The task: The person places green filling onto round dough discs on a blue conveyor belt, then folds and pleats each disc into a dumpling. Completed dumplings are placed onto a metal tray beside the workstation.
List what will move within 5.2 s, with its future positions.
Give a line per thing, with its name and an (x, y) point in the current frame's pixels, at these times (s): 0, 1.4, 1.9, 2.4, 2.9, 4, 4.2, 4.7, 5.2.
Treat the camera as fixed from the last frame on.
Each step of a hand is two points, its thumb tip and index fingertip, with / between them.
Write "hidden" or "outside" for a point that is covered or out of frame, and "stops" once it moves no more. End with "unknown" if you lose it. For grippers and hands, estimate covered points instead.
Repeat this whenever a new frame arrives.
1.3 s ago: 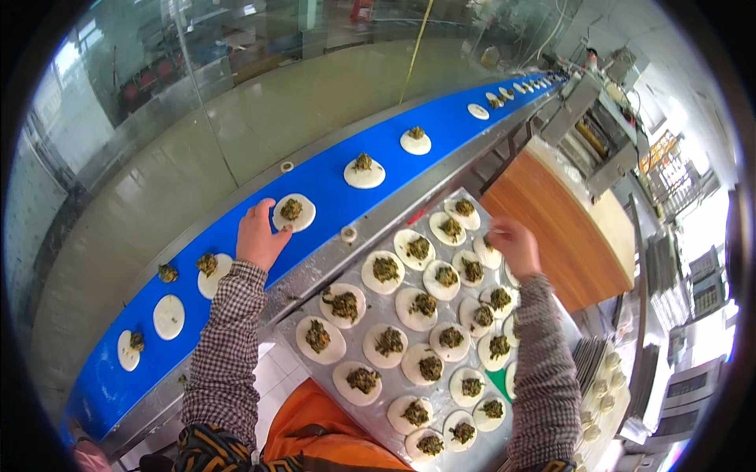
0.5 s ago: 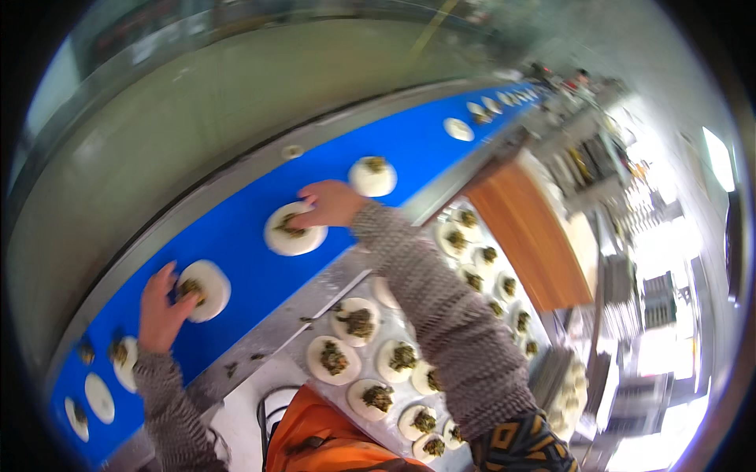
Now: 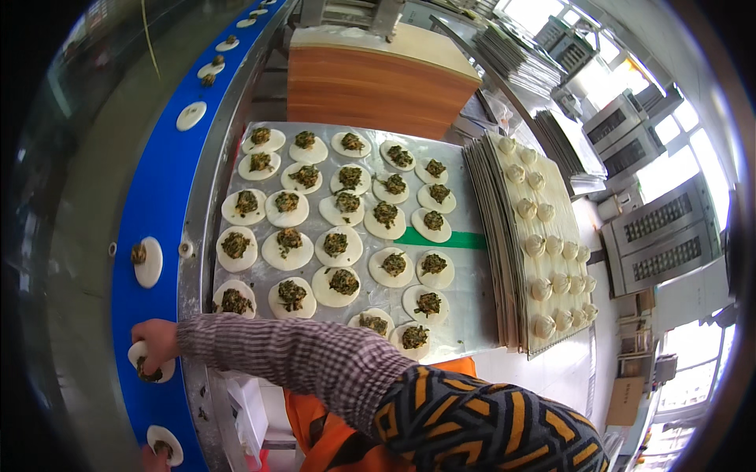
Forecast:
dough disc with green filling: (164, 446) (452, 174) (459, 178) stops
dough wrapper with green filling: (210, 68) (210, 68) (210, 68) (156, 265) (151, 343) (180, 401) (305, 327) (418, 298) (413, 316)
dough disc with green filling: (227, 44) (227, 44) (227, 44) (227, 44) (140, 250) (439, 208) (471, 208) (465, 213) (465, 213)
left hand: (167, 447)/(163, 451) (458, 177)/(452, 178) (321, 185)/(311, 169) (164, 266)/(142, 258) (147, 343)/(132, 328) (147, 397)/(158, 380) (283, 322)/(299, 303) (434, 298)/(427, 279) (424, 324)/(419, 303)
right hand: (150, 372)/(138, 348) (496, 98)/(487, 92) (409, 104)/(400, 99) (179, 169)/(162, 161) (145, 247)/(143, 225) (441, 201)/(439, 195) (479, 200)/(474, 197) (454, 287)/(443, 286) (433, 312)/(433, 307)

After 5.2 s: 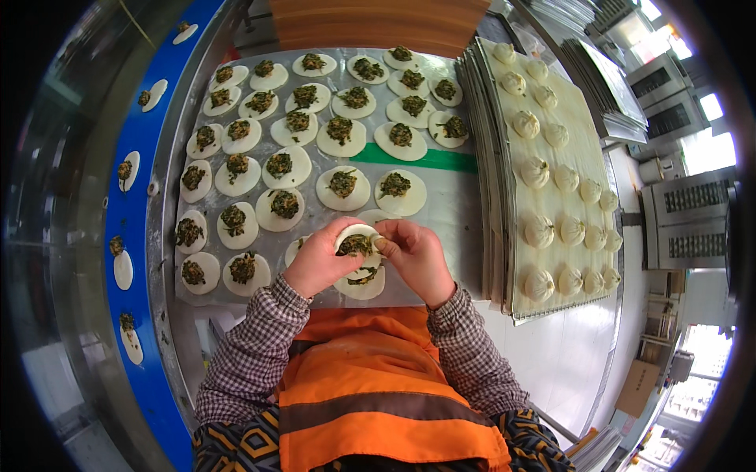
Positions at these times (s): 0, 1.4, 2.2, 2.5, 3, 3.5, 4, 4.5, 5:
dough wrapper with green filling: (358, 245) (347, 264) (341, 266) (343, 267) (336, 261) (345, 261) (328, 251) (324, 262) (323, 272)
left hand: (365, 256)/(365, 230) (348, 261)/(361, 234) (336, 271)/(344, 251) (332, 277)/(342, 260) (331, 260)/(342, 247) (332, 256)/(346, 244) (292, 221)/(329, 230) (312, 240)/(332, 242) (306, 240)/(327, 249)
right hand: (375, 242)/(377, 236) (363, 261)/(364, 252) (351, 264)/(352, 257) (348, 266)/(349, 258) (345, 256)/(342, 242) (347, 262)/(347, 251) (338, 253)/(342, 243) (340, 267)/(341, 251) (336, 273)/(336, 261)

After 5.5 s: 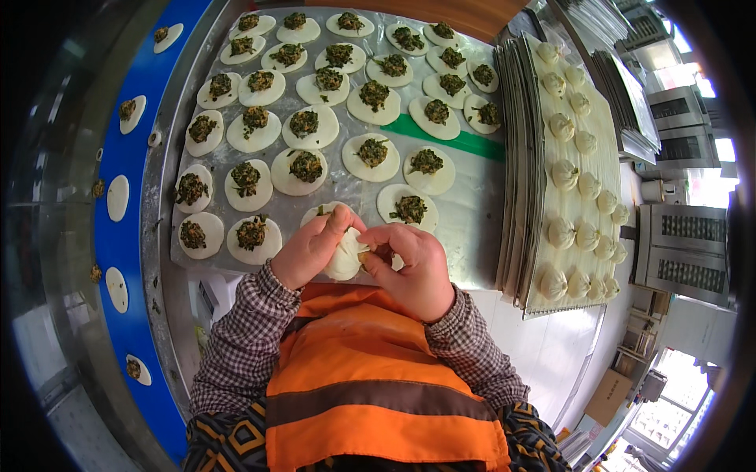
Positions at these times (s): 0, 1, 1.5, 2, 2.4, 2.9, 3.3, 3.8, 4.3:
dough wrapper with green filling: (345, 253) (341, 241) (343, 235) (351, 242) (342, 233) (432, 249) (599, 246) (597, 160) (604, 163)
left hand: (344, 210)/(365, 232) (337, 190)/(361, 225) (324, 183)/(358, 206) (320, 181)/(367, 210) (305, 178)/(359, 192) (415, 183)/(454, 197) (573, 191)/(567, 182) (297, 224)/(307, 228) (330, 239)/(328, 219)
right hand: (371, 259)/(371, 245) (353, 255)/(349, 239) (358, 238)/(357, 224) (351, 217)/(355, 179) (462, 194)/(432, 166) (445, 298)/(489, 240) (590, 269)/(614, 238) (593, 166)/(597, 152) (583, 261)/(592, 250)

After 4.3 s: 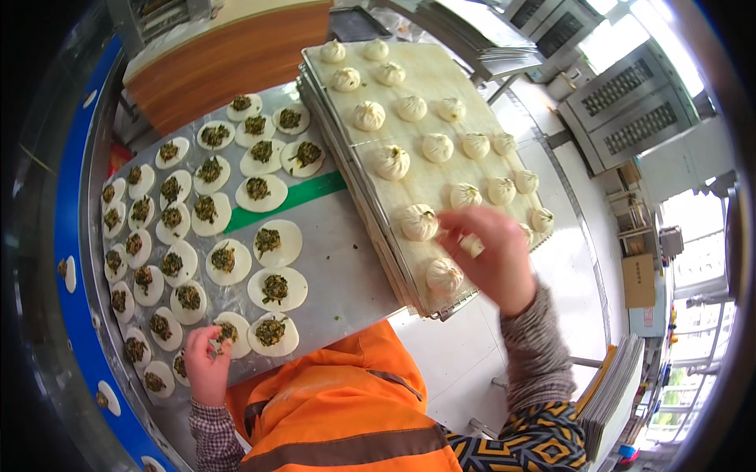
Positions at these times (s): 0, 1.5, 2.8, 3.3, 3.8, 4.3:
dough wrapper with green filling: (273, 334) (273, 334) (278, 348) (275, 346) (268, 342) (257, 344)
left hand: (230, 345)/(219, 332) (242, 335)/(231, 322) (285, 349)/(283, 323) (281, 346)/(282, 326) (267, 343)/(268, 324) (254, 339)/(258, 322)
right hand: (446, 241)/(445, 225) (453, 142)/(440, 136) (282, 333)/(279, 324) (281, 334)/(273, 327) (274, 335)/(271, 327) (268, 337)/(263, 330)

